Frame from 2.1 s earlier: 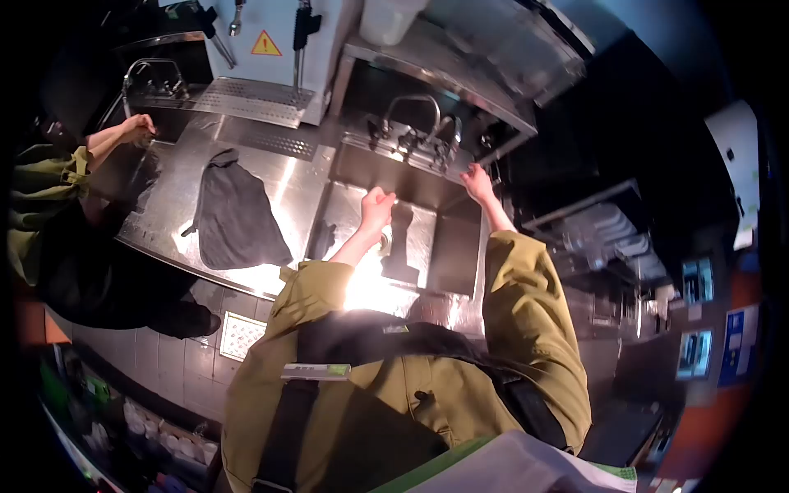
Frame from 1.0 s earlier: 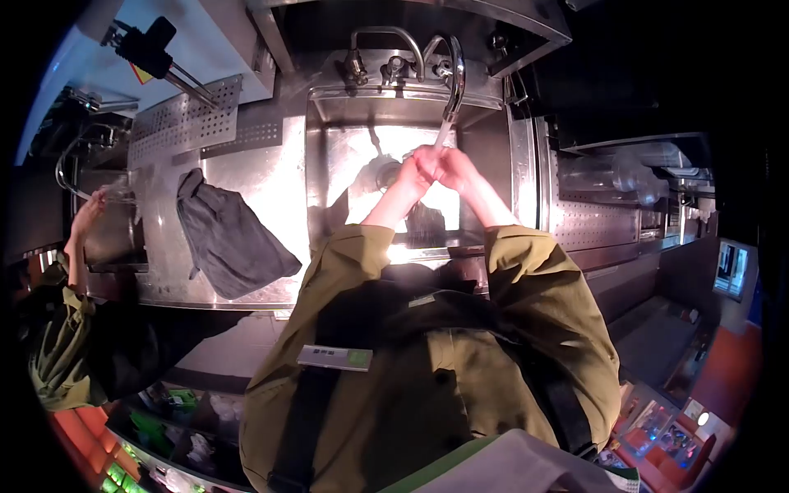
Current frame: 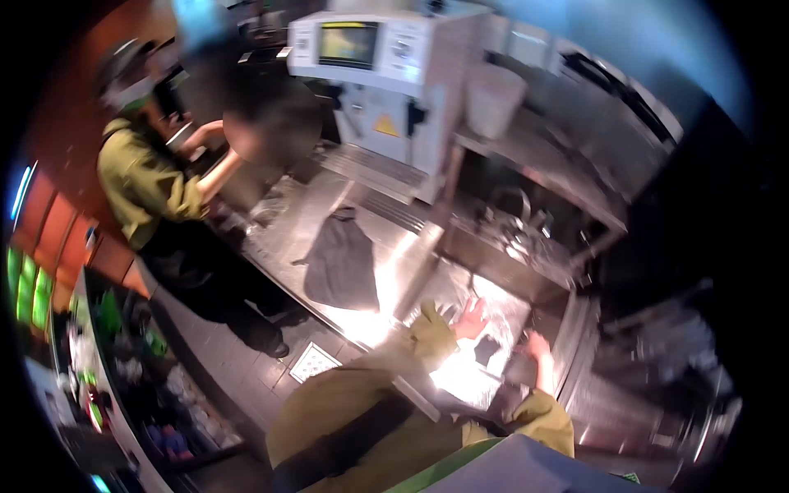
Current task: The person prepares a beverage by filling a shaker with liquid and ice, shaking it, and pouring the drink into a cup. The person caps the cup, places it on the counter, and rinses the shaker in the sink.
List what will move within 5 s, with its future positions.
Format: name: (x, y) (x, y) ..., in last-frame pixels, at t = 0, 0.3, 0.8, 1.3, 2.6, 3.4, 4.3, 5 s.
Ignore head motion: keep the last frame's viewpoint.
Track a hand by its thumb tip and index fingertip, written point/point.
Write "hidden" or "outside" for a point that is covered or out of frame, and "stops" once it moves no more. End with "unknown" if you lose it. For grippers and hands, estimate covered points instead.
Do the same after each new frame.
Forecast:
clear plastic shaker body: hidden hidden (644, 389) (669, 398) (686, 417) hidden hidden hidden
left hand: (490, 332)/(502, 313) (570, 368)/(592, 347) (678, 368)/(681, 347) (686, 383)/(688, 369) (695, 418)/(687, 419) unknown
right hand: (522, 333)/(528, 323) (571, 389)/(574, 382) outside outside (658, 460)/(664, 456) unknown

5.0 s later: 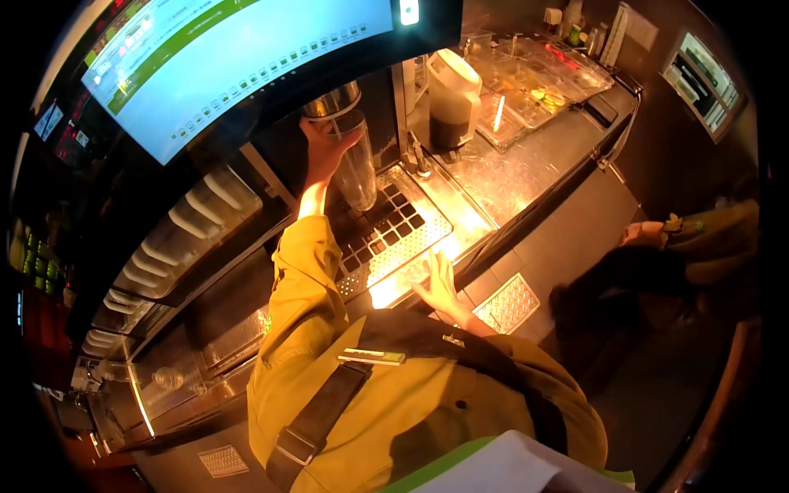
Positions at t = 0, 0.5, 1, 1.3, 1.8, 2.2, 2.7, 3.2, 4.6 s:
clear plastic shaker body: (353, 163) (350, 168) (350, 174) (351, 173) (354, 183) (358, 174) (356, 172) stops
left hand: (359, 131)/(321, 110) (354, 137)/(308, 115) (353, 138)/(300, 118) (353, 138)/(301, 119) (360, 152)/(305, 133) (367, 155)/(311, 145) (368, 156)/(314, 151) (371, 158)/(318, 152) (391, 247)/(360, 238)

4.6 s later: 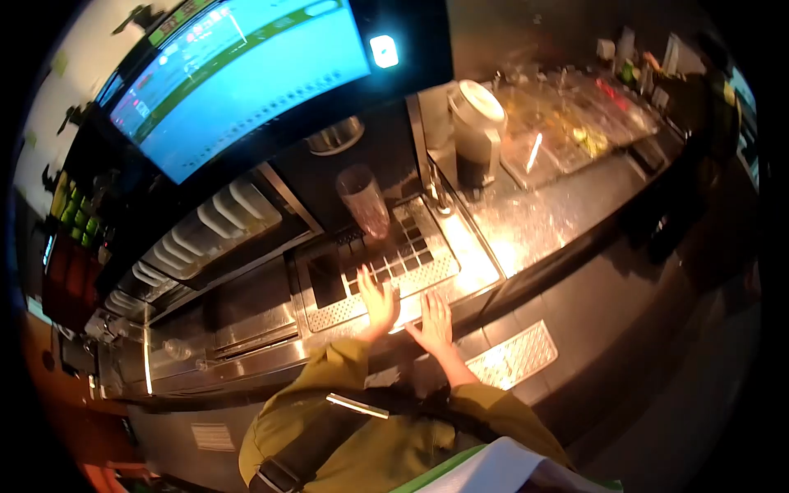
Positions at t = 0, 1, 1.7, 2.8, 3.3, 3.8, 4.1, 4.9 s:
metal ice scoop: hidden hidden hidden (277, 327) (249, 312) (282, 296) (373, 285) (423, 181)
steel ice bin lid: (247, 318) (204, 331) (233, 334) stops
left hand: (390, 280)/(363, 266) (200, 372)/(192, 377) (195, 369)/(190, 372) (198, 369)/(194, 374) (200, 367)/(198, 370) (178, 345)/(174, 347) (300, 230)/(286, 205) (367, 206)/(357, 155)
right hand: (407, 323)/(426, 293) (268, 343)/(271, 338) (238, 341)/(246, 337) (257, 318)/(260, 317) (256, 312)/(260, 313) (295, 298)/(303, 305) (397, 286)/(404, 289) (451, 176)/(454, 190)

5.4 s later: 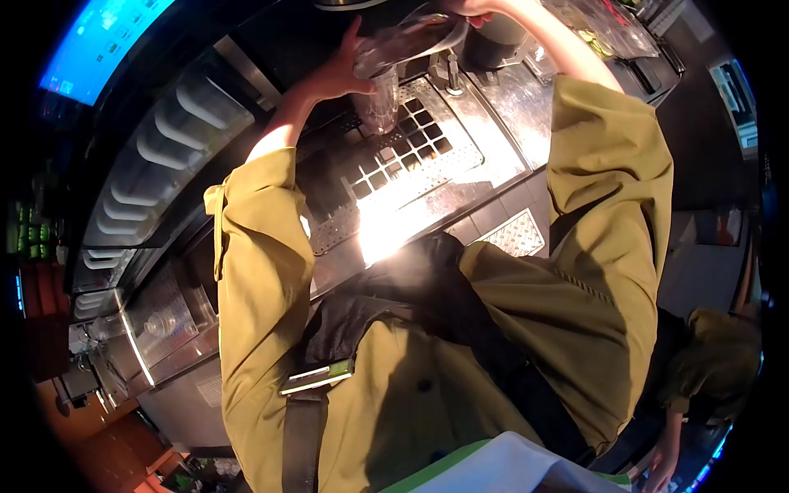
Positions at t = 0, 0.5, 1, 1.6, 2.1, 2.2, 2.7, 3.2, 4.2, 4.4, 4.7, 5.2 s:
clear plastic shaker body: (376, 94) (369, 91) (190, 264) (160, 351) (158, 344) (157, 343) (155, 336) (155, 337) (153, 338) (153, 335) (144, 339) (146, 340)
metal ice scoop: (413, 37) (451, 47) (318, 182) (288, 256) (220, 273) (204, 277) (129, 296) (126, 302) (128, 304) (148, 296) (225, 290) (220, 265)
left hand: (378, 90)/(358, 19) (382, 93)/(353, 33) (178, 278)/(130, 266) (137, 354)/(110, 353) unknown
right hand: (459, 22)/(475, 28) (500, 53)/(503, 51) (333, 155)/(343, 142) (283, 245)/(287, 241) unknown

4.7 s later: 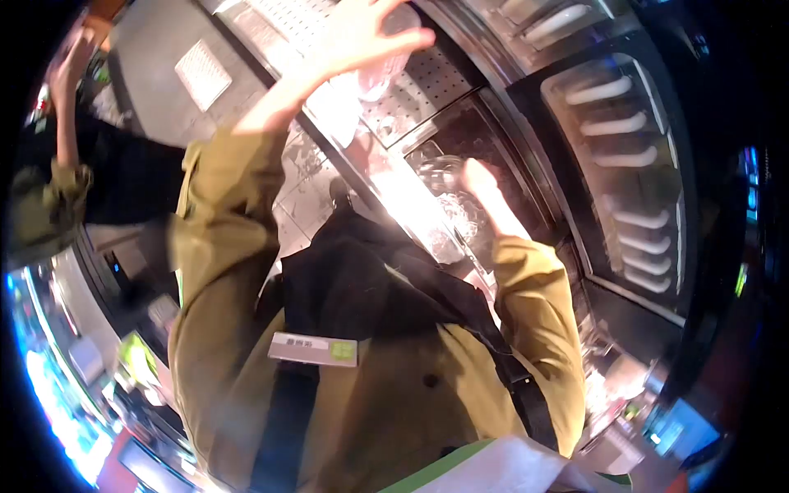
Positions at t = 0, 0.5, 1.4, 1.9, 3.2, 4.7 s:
clear plastic shaker body: (387, 52) (352, 25) (300, 4) outside (315, 39) (246, 214)
clear domed shaker lid: hidden hidden (346, 19) outside (292, 183) (245, 337)
metal ice scoop: (441, 175) (458, 150) hidden hidden hidden hidden
left hand: (425, 35)/outside (369, 50)/outside (318, 33)/outside (347, 37)/outside outside/(369, 5) (164, 86)/(294, 60)
right hand: (458, 173)/(463, 178) (473, 152)/(495, 150) (345, 24)/(355, 9) outside (261, 238)/(354, 133) (237, 309)/(316, 279)

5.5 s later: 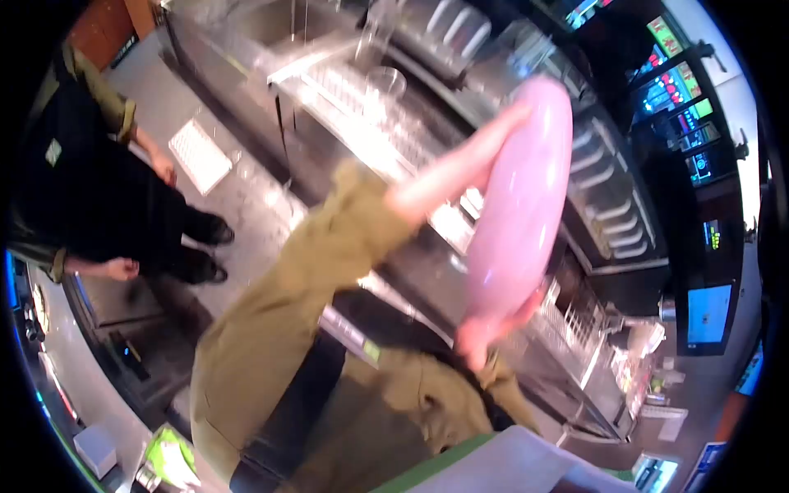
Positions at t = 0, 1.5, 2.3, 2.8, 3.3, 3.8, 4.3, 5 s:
clear plastic shaker body: (524, 179) (524, 175) (507, 187) (509, 177) (519, 174) (517, 179) (482, 148) (459, 151)
clear domed shaker lid: (489, 314) (475, 307) (485, 301) (486, 261) (483, 301) (481, 288) (455, 236) (503, 174)
left hand: (521, 100)/(536, 105) (505, 91)/(543, 119) (491, 116)/(499, 123) (496, 115)/(505, 130) (500, 108)/(517, 121) (508, 105)/(521, 123) (469, 96)/(484, 116) (455, 198)/(477, 143)
right hand: (486, 316)/(536, 277) (445, 313)/(521, 282) (472, 332)/(526, 277) (489, 282)/(523, 242) (459, 322)/(520, 294) (469, 302)/(525, 263) (449, 243)/(496, 211) (526, 168)/(508, 153)

